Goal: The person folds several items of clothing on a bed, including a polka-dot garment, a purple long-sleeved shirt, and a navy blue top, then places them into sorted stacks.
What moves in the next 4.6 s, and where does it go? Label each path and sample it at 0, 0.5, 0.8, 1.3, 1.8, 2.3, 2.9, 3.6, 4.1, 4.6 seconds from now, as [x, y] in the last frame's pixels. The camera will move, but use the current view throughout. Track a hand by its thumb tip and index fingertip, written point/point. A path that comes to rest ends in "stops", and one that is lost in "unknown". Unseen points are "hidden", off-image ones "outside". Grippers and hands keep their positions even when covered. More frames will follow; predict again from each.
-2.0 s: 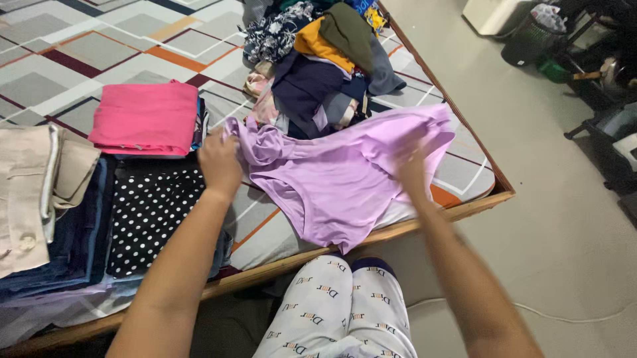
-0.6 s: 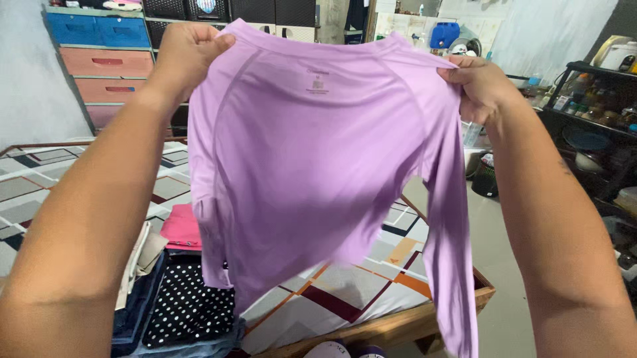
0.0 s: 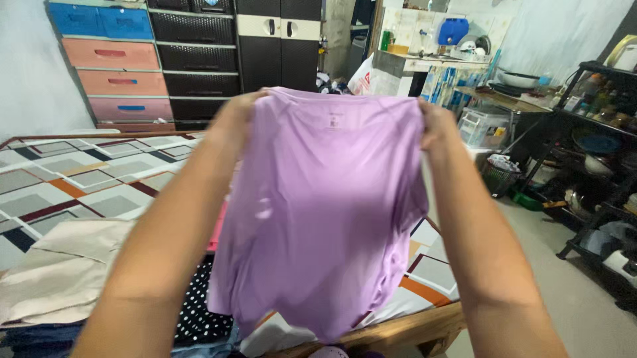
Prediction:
purple long-sleeved shirt: [323, 209] [338, 203] [339, 206] [306, 171] [289, 174] [268, 172] [238, 167] [229, 183] [232, 184] [230, 178]
left hand: [266, 84]/[275, 91] [356, 105]/[355, 83] [357, 118]/[356, 121] [346, 49]/[325, 31] [319, 35]/[300, 30] [288, 26]/[267, 32] [238, 49]/[224, 34] [237, 47]/[224, 39] [235, 34]/[220, 30] [239, 46]/[224, 30]
right hand: [418, 98]/[408, 98] [354, 99]/[343, 88] [371, 117]/[360, 107] [361, 91]/[348, 75] [334, 146]/[342, 116] [318, 200]/[322, 192] [313, 206]/[306, 204] [258, 236]/[258, 228] [277, 226]/[278, 213] [267, 209]/[272, 207]

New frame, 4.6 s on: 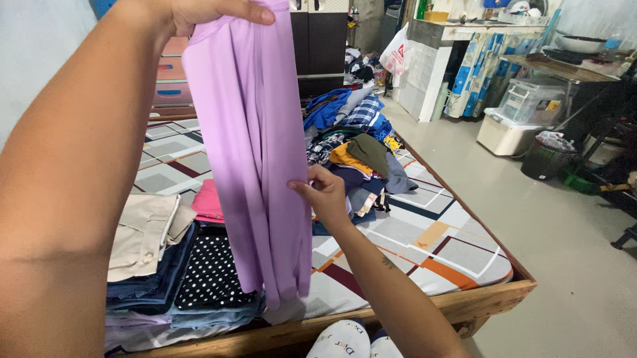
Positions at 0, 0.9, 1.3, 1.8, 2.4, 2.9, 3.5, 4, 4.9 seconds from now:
purple long-sleeved shirt: [256, 154] [319, 138] [422, 169] [343, 278] [360, 266] [366, 270] [354, 265] [351, 269] [360, 210]
right hand: [290, 185]/[295, 183] [483, 148]/[489, 137] [564, 53]/[556, 51] [317, 209]/[309, 188] [435, 273]/[431, 266] [460, 259]/[458, 246] [443, 257]/[442, 244] [429, 242]/[426, 233] [535, 179]/[530, 174]

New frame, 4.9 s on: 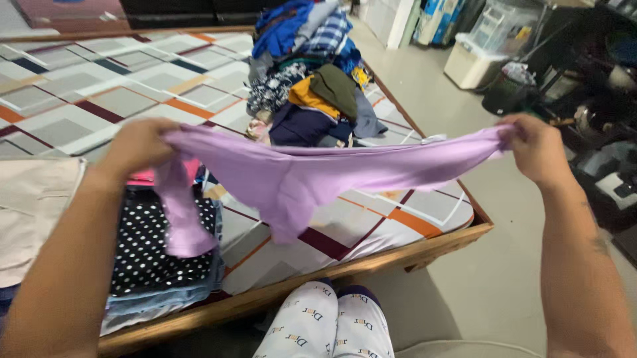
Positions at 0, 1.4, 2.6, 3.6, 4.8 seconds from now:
purple long-sleeved shirt: [318, 177] [301, 203] [311, 193] [318, 197] [316, 203]
left hand: [175, 158]/[181, 137] [230, 276]/[245, 258] [243, 169]/[234, 163] [321, 220]/[333, 209] [285, 194]/[280, 171]
right hand: [514, 128]/[509, 122] [423, 214]/[416, 214] [411, 164]/[424, 157] [428, 212]/[433, 217] [390, 187]/[404, 175]

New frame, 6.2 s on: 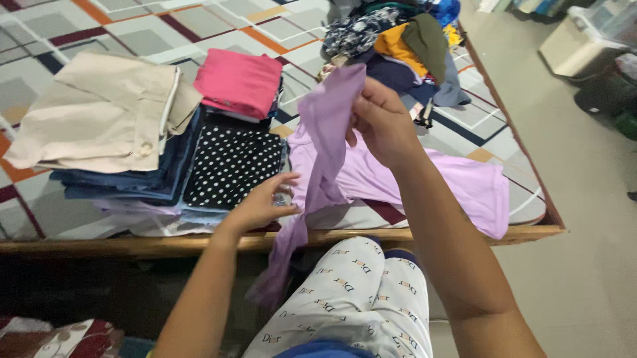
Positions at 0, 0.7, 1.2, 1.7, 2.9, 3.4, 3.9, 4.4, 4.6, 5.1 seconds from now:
purple long-sleeved shirt: [363, 177] [384, 178] [387, 179] [398, 179] [383, 160] [391, 162] [393, 160] [400, 149] [394, 158] [397, 159]
left hand: [295, 215]/[295, 184] [301, 217]/[297, 214] [315, 227]/[310, 220] [243, 200]/[248, 183] [303, 129]/[308, 129] [325, 153]/[323, 142] [328, 143]/[325, 134] [357, 179]/[361, 168] [354, 180]/[363, 173] [356, 178]/[369, 160]
right hand: [358, 101]/[341, 94] [334, 201]/[322, 192] [335, 189]/[336, 184] [354, 195]/[351, 189] [434, 84]/[440, 66] [490, 185]/[498, 184] [499, 173]/[510, 164] [447, 197]/[451, 196] [479, 200]/[486, 201] [498, 172]/[511, 172]

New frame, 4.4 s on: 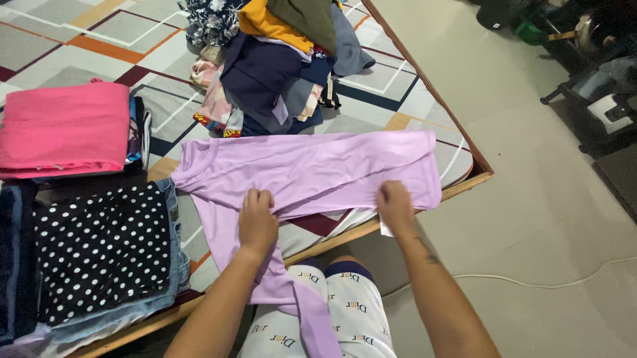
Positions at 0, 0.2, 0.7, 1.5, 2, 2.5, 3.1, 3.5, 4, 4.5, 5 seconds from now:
left hand: [272, 215]/[272, 203] [270, 217]/[276, 208] [271, 215]/[279, 189] [224, 169]/[222, 164] [267, 188]/[254, 159] [217, 226]/[229, 219] [236, 208]/[232, 199] [224, 173]/[222, 171] [233, 186]/[225, 182] [278, 200]/[271, 189] [281, 220]/[282, 215]
right hand: [380, 192]/[384, 189] [413, 180]/[420, 178] [424, 141]/[436, 136] [413, 131]/[420, 120] [385, 153]/[400, 136] [316, 264]/[292, 253] [398, 172]/[398, 167] [342, 148]/[350, 136] [385, 130]/[397, 117] [429, 155]/[438, 153] [447, 153]/[450, 143]

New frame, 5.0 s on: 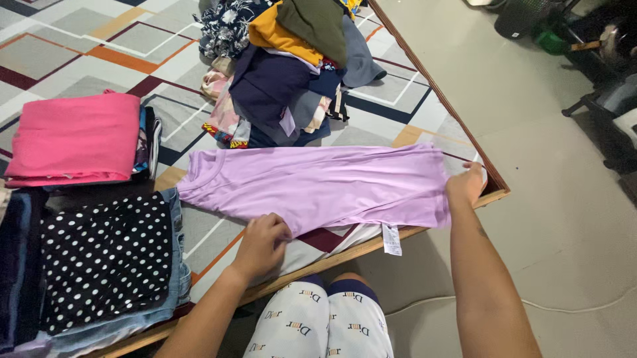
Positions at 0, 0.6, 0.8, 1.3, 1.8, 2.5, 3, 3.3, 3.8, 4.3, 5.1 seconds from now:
purple long-sleeved shirt: [318, 187] [316, 186] [316, 183] [315, 184] [320, 188] [323, 198] [346, 196] [341, 194] [344, 197] [375, 188] [378, 190]
left hand: [283, 239]/[283, 234] [230, 186]/[225, 187] [232, 184]/[224, 180] [223, 204]/[194, 204] [207, 181]/[221, 174] [238, 183]/[242, 182] [265, 204]/[245, 185] [272, 224]/[254, 205] [265, 221]/[244, 209] [337, 186]/[327, 156] [335, 171]/[324, 146]
right hand: [460, 171]/[464, 161] [423, 149]/[421, 146] [410, 146]/[417, 129] [327, 191]/[330, 171] [277, 229]/[272, 207] [378, 180]/[394, 162] [319, 187]/[323, 169] [293, 188]/[291, 170] [279, 190]/[286, 165] [363, 173]/[354, 172] [388, 201]/[387, 180]

